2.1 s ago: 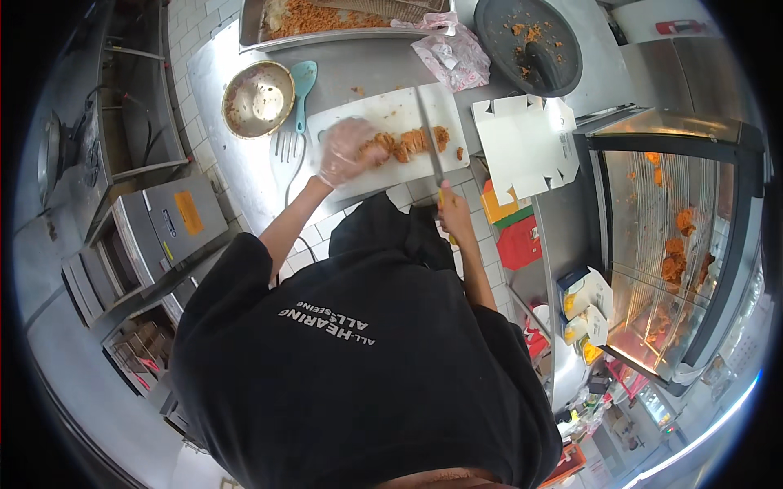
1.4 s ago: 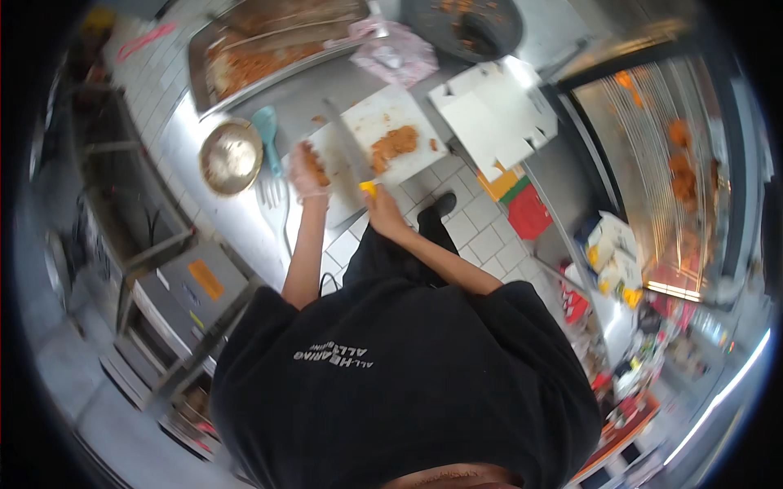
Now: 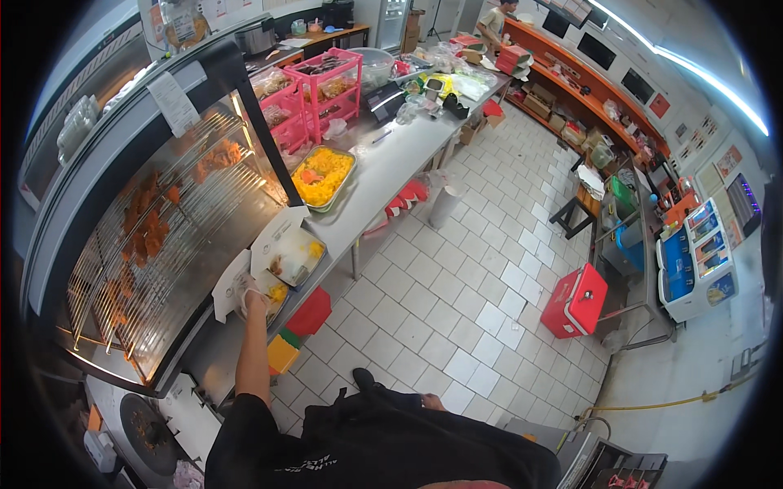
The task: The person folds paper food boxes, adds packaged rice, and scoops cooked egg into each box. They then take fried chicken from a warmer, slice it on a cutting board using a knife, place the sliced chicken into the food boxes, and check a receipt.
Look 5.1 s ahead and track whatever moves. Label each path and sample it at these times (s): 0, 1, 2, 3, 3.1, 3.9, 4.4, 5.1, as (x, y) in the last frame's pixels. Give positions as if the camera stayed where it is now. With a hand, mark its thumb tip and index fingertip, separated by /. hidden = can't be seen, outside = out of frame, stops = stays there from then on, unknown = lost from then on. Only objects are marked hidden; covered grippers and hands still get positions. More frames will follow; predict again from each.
sliced fried chicken portion: outside outside outside (304, 251) stops
left hand: (243, 270)/(256, 276) outside outside (234, 345)/(244, 334) (229, 372)/(227, 372) (217, 469)/(219, 460) (164, 351)/(165, 339) (142, 306)/(147, 301)
right hand: (417, 395)/(418, 392) (382, 370)/(381, 367) (370, 367)/(373, 367) (355, 332)/(354, 325) (291, 364)/(277, 333) (201, 450)/(191, 440) (229, 329)/(237, 343) (363, 356)/(371, 360)

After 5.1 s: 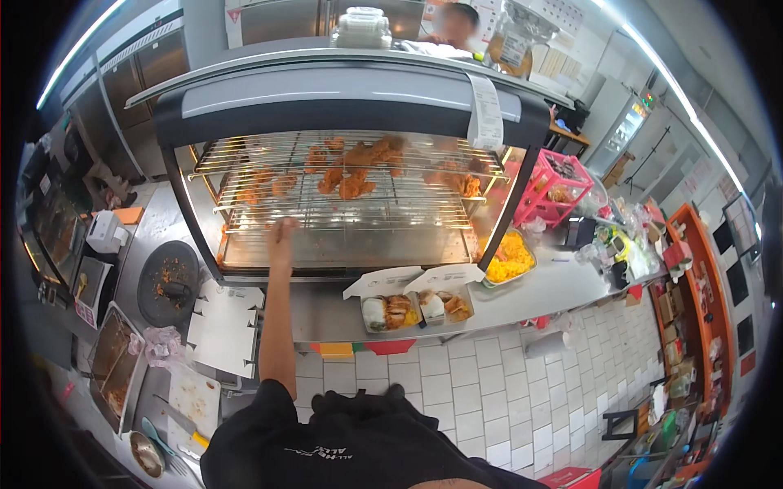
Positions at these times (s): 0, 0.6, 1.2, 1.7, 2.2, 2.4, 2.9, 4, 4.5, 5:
sliced fried chicken portion: (396, 312) (396, 312) (396, 312) (396, 312) (396, 312) (396, 312) (396, 312) (448, 318) (516, 299) (517, 298)
sliced fried chicken portion: (454, 306) (454, 306) (454, 306) (454, 306) (454, 306) (454, 306) (454, 306) (499, 314) (548, 292) (547, 293)
white paper food box: (389, 311) (389, 311) (389, 311) (389, 311) (389, 311) (389, 311) (389, 311) (439, 317) (510, 299) (514, 298)
white paper food box: (444, 304) (444, 304) (444, 304) (444, 304) (444, 304) (444, 304) (444, 304) (488, 314) (541, 294) (543, 293)
long white paper receipt: (486, 114) (486, 114) (486, 106) (489, 140) (359, 325) (352, 342) (323, 328) (508, 322) (555, 297) (552, 281)
left hand: (290, 218)/(298, 219) (303, 212)/(268, 213) (305, 395)/(317, 402) (332, 396)/(340, 400) (332, 283)/(339, 271) (331, 302)/(341, 286) (310, 281)/(329, 290) (416, 305)/(412, 305) (497, 297)/(487, 292) (579, 301)/(576, 294)
right hand: (410, 408)/(409, 415) (447, 323)/(442, 331) (470, 114)/(511, 100) (480, 156)/(502, 135) (368, 349)/(377, 312) (364, 332)/(368, 298) (339, 352)/(338, 344) (511, 316)/(508, 317) (558, 298)/(552, 301) (556, 283)/(556, 286)

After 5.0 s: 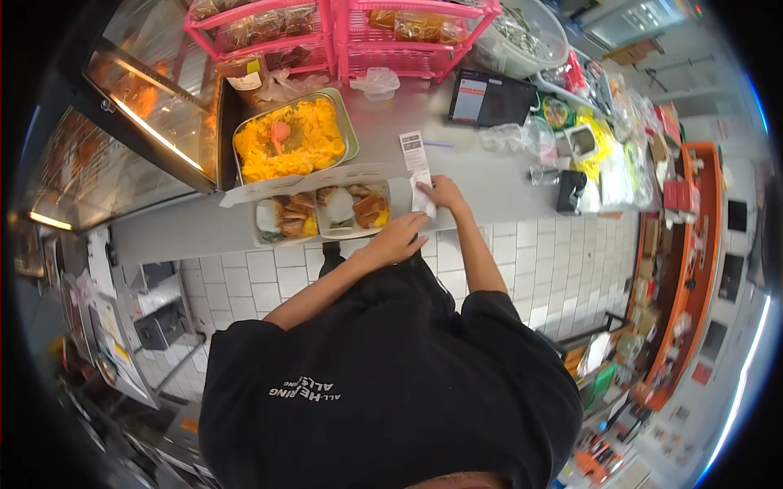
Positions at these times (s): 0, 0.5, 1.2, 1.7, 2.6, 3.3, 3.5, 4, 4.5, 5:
purple pen: (437, 144) (443, 137) (441, 183) (394, 154) (402, 156) stops
left hand: (425, 237)/(426, 220) (439, 227)/(430, 210) (435, 227)/(430, 212) (423, 237)/(419, 227) (382, 289)/(369, 273) (395, 297)/(392, 269) (395, 295)/(394, 270) (394, 295)/(392, 276) (388, 294)/(383, 266) (391, 294)/(383, 266)
right hand: (419, 181)/(428, 181) (448, 140)/(449, 135) (441, 185)/(435, 183) (411, 167)/(409, 156) (466, 191)/(468, 182) (465, 191)/(467, 184) (465, 191)/(467, 182) (482, 150)/(494, 113) (431, 178)/(426, 126) (416, 273)/(387, 244)

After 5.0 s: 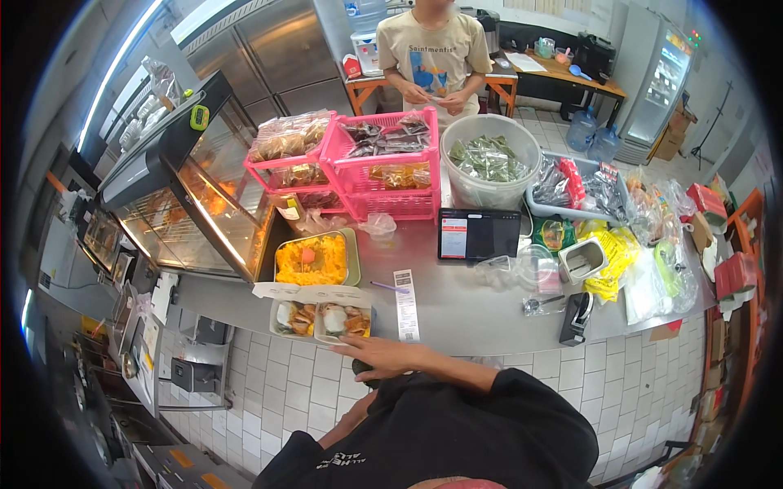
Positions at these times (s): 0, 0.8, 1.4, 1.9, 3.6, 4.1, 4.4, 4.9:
left hand: (381, 410)/(381, 385) (385, 406)/(388, 385) (387, 400)/(390, 385) (387, 403)/(389, 386) (403, 377)/(408, 377) (393, 383)/(397, 382) (407, 392)/(411, 391) (423, 401)/(426, 399)
right hand: (359, 375)/(335, 343) (431, 354)/(445, 339) (430, 355)/(446, 336) unknown

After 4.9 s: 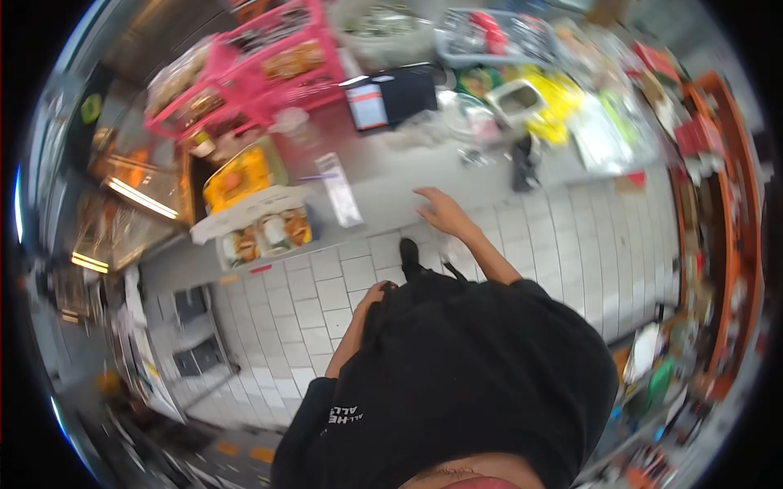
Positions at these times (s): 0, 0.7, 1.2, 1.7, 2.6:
left hand: (394, 287)/(397, 284) (447, 331)/(444, 331) (548, 317)/(540, 313) (627, 271)/(621, 268) (678, 232)/(673, 236)
right hand: (419, 209)/(417, 190) (535, 344)/(532, 347) (610, 331)/(607, 332) (661, 294)/(659, 294) (720, 196)/(720, 194)

